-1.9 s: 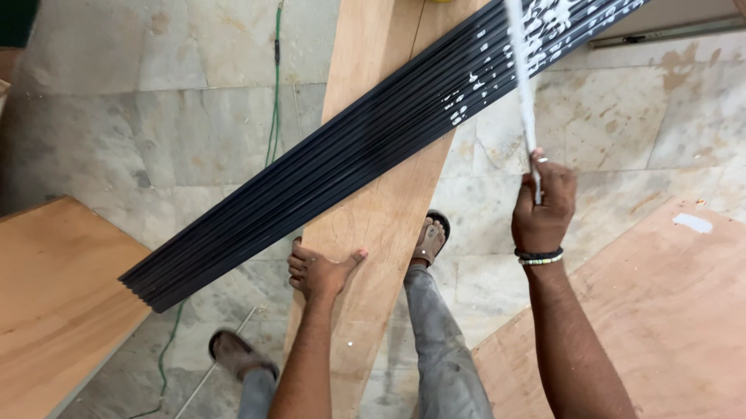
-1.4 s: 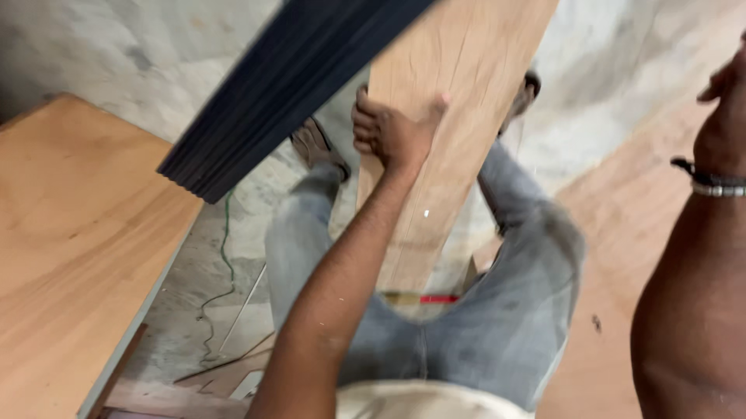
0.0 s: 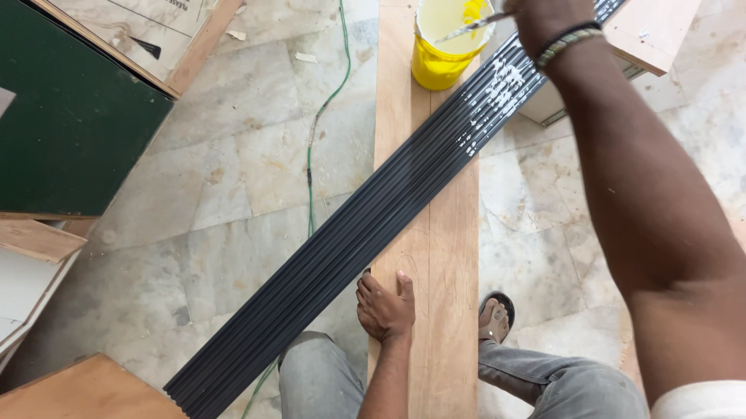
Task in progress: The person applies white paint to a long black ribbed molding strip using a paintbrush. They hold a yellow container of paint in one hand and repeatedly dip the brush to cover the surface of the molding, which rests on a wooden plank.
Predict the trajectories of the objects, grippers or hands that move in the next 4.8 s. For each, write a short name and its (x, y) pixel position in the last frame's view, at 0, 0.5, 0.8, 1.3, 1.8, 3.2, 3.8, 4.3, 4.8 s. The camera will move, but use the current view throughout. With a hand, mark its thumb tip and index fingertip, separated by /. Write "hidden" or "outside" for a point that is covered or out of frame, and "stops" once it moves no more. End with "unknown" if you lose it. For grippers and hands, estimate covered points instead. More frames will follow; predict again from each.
thin applicator stick with white-coated end: hidden (516, 83) (501, 94) (493, 103) (492, 101) (510, 137) (487, 167) (491, 208) (473, 193)
left hand: (402, 273)/(371, 276) (402, 268)/(370, 269) (401, 267)/(369, 269) (401, 265)/(370, 268) (401, 264)/(370, 267) (400, 262)/(368, 264) stops

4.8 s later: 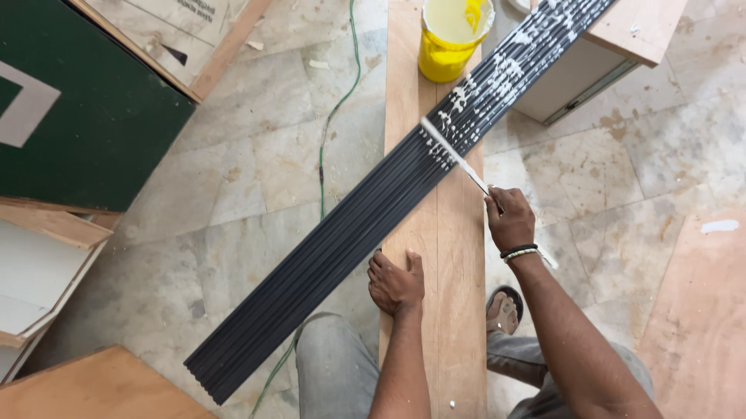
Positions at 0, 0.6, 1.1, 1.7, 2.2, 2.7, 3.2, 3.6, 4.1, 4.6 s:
thin applicator stick with white-coated end: (483, 187) (517, 162) (560, 24) (525, 54) (491, 81) (506, 88) (496, 190) (463, 224) (465, 216) (447, 229)
right hand: (486, 200)/(489, 193) (524, 177)/(529, 172) (566, 33)/(570, 27) (526, 60)/(528, 57) (503, 101)/(491, 108) (519, 99)/(497, 105) (510, 200)/(494, 206) (473, 237)/(463, 243) (474, 232)/(476, 223) (459, 239)/(461, 235)

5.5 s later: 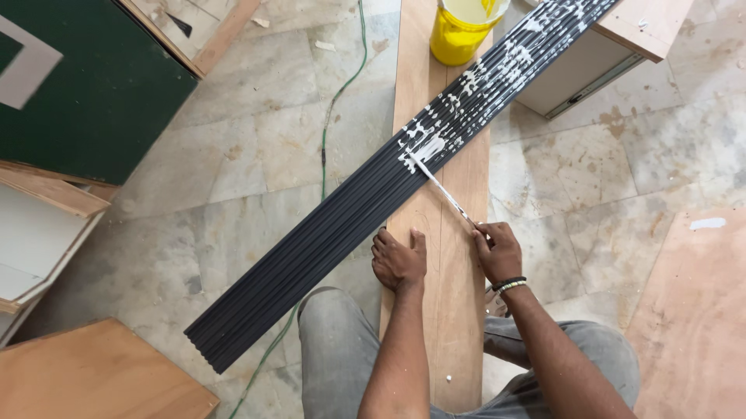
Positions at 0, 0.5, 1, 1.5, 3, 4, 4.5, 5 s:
thin applicator stick with white-coated end: (469, 220) (466, 233) (457, 207) (453, 205) (472, 192) (594, 22) outside (541, 63)
left hand: (416, 230)/(387, 235) (418, 242)/(385, 236) (415, 259)/(390, 261) (416, 261)/(393, 266) (415, 260)/(394, 265) (423, 258)/(399, 262) stops
right hand: (475, 232)/(478, 226) (475, 248)/(474, 236) (466, 229)/(465, 217) (459, 222)/(459, 211) (482, 219)/(480, 204) (612, 41)/(603, 36) outside (552, 83)/(551, 74)

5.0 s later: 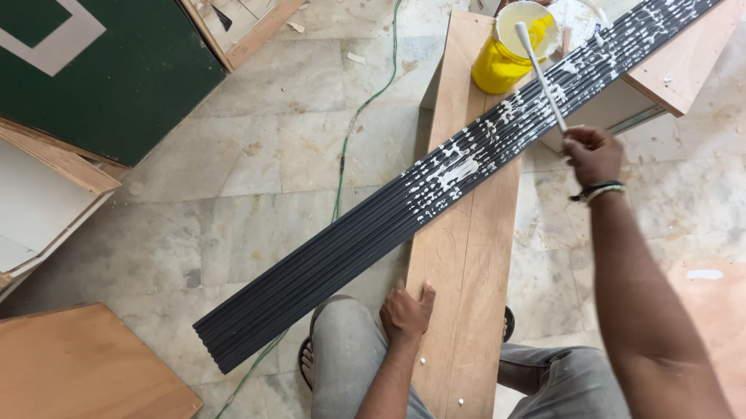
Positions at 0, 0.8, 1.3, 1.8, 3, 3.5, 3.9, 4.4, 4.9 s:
thin applicator stick with white-coated end: (561, 121) (548, 116) (452, 259) (440, 273) (431, 301) (444, 298) (445, 297) (432, 309) (443, 276)
left hand: (430, 285)/(402, 284) (428, 284)/(404, 288) (423, 276)/(398, 273) (396, 265)/(389, 263) (325, 292)/(360, 266) (327, 276)/(355, 262) (331, 270)/(365, 260) (341, 266)/(376, 256) (343, 270)/(376, 262)
right hand: (568, 141)/(569, 133) (555, 138)/(537, 138) (470, 276)/(464, 270) (452, 288)/(450, 276) (453, 326)/(450, 314) (458, 316)/(458, 305) (454, 317)/(456, 303) (444, 329)/(443, 314) (454, 291)/(453, 276)

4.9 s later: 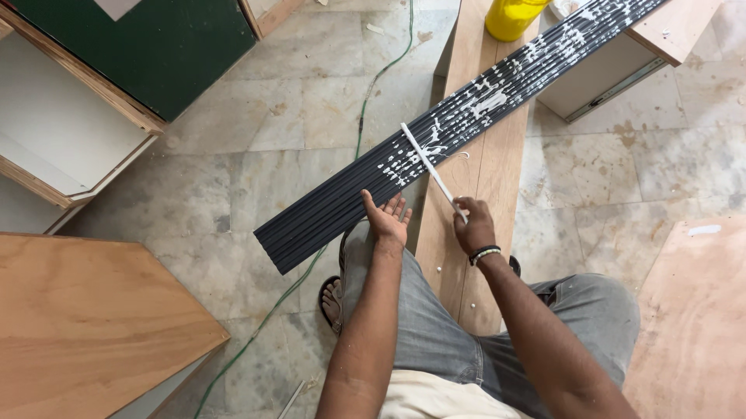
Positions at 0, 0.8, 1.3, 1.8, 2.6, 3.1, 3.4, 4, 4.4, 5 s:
thin applicator stick with white-coated end: (450, 198) (461, 194) (475, 195) (472, 201) outside (575, 10) (533, 57) (529, 40) (466, 145) (411, 199)
left hand: (361, 193)/(389, 196) (361, 193)/(388, 194) (358, 191)/(384, 193) (382, 185)/(394, 192) (431, 196)/(408, 207) (431, 192)/(408, 203) (429, 191)/(407, 205) (425, 193)/(404, 205) (426, 191)/(404, 197) (269, 244)/(274, 241)
right hand: (459, 211)/(460, 197) (478, 207)/(472, 196) (489, 222)/(484, 210) (487, 218)/(486, 209) outside (589, 23)/(586, 20) (542, 78)/(539, 74) (533, 64)/(525, 66) (480, 174)/(477, 171) (428, 215)/(428, 209)

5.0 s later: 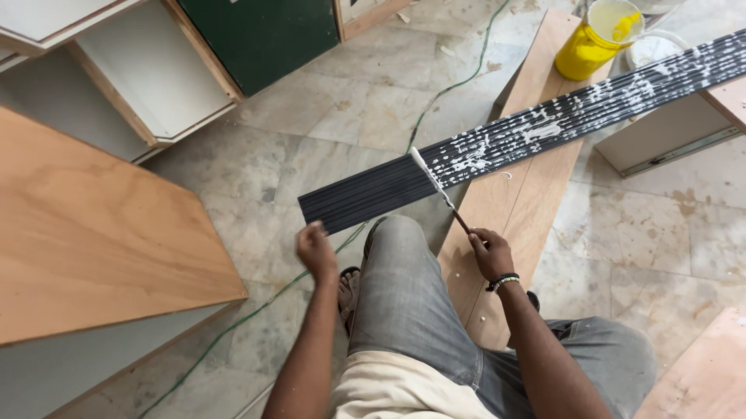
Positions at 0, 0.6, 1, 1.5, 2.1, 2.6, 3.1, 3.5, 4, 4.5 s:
thin applicator stick with white-coated end: (458, 218) (459, 228) (437, 229) (402, 225) (373, 228) (364, 209) (405, 203) (427, 205) (447, 200) (448, 205)
left hand: (321, 223)/(323, 224) (298, 234)/(319, 229) (283, 239)/(321, 222) (279, 241)/(320, 222) (269, 247)/(316, 217) (272, 243)/(317, 213) (276, 243)/(319, 212) (274, 242)/(317, 212) stops
right hand: (472, 236)/(472, 232) (480, 254)/(479, 247) (455, 247)/(453, 238) (422, 241)/(419, 230) (409, 243)/(402, 234) (397, 222)/(392, 219) (434, 221)/(428, 218) (453, 225)/(447, 220) (468, 225)/(462, 214) (469, 230)/(462, 221)

